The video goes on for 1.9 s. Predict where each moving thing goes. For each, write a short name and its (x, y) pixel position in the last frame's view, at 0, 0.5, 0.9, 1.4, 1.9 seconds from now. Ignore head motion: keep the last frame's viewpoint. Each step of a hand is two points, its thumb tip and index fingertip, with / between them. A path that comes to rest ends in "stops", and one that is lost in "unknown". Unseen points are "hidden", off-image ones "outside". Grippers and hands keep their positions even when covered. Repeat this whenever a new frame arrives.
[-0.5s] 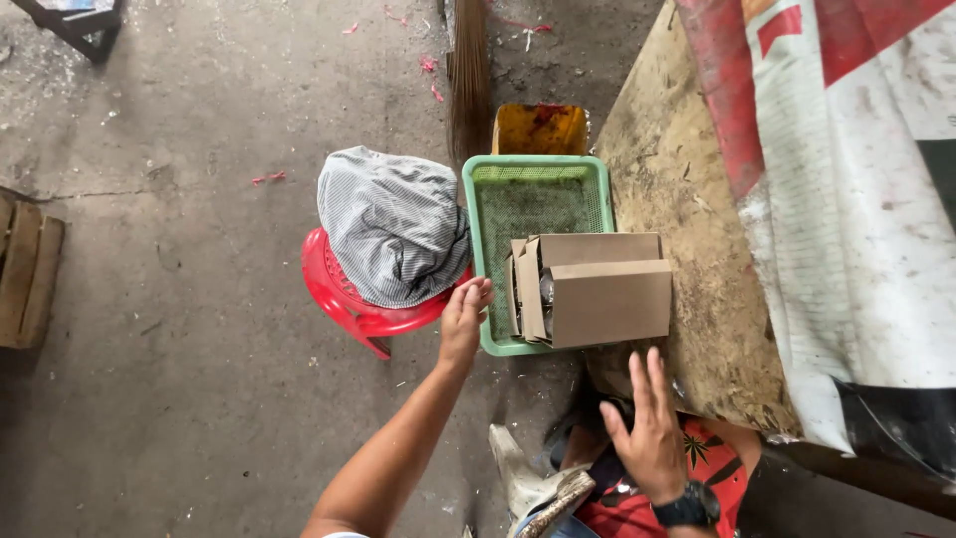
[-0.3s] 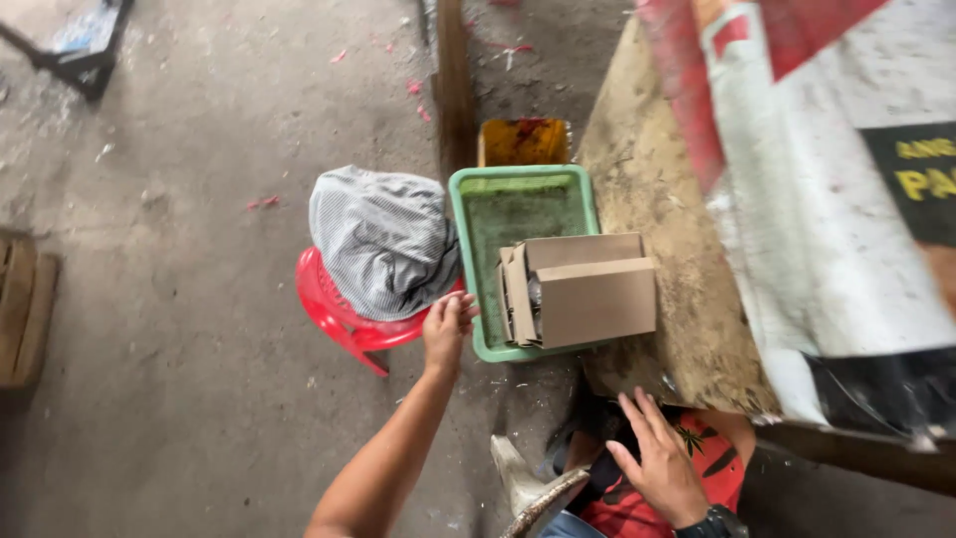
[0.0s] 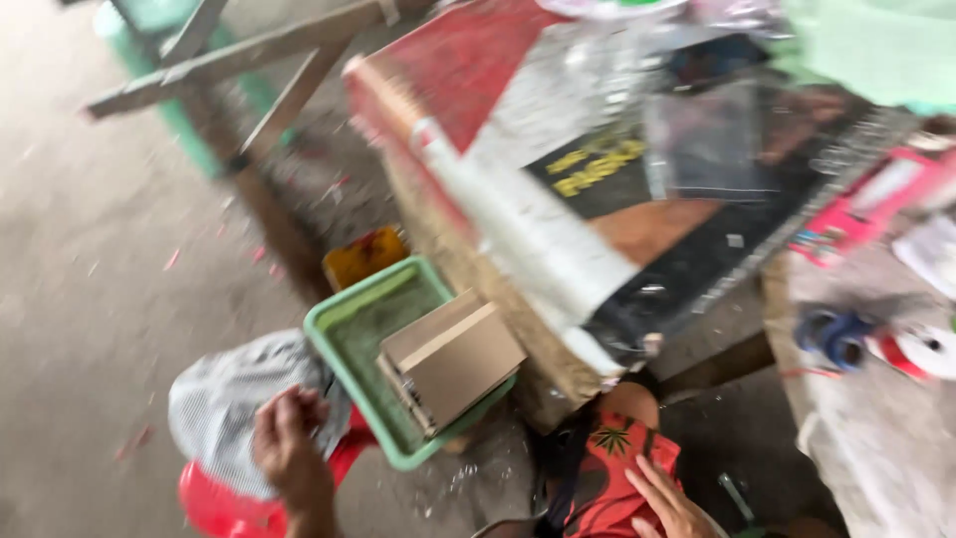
left hand: (285, 400)/(296, 391) (759, 475)/(761, 460) outside outside outside
right hand: (631, 520)/(629, 472) (881, 512)/(860, 473) outside unknown

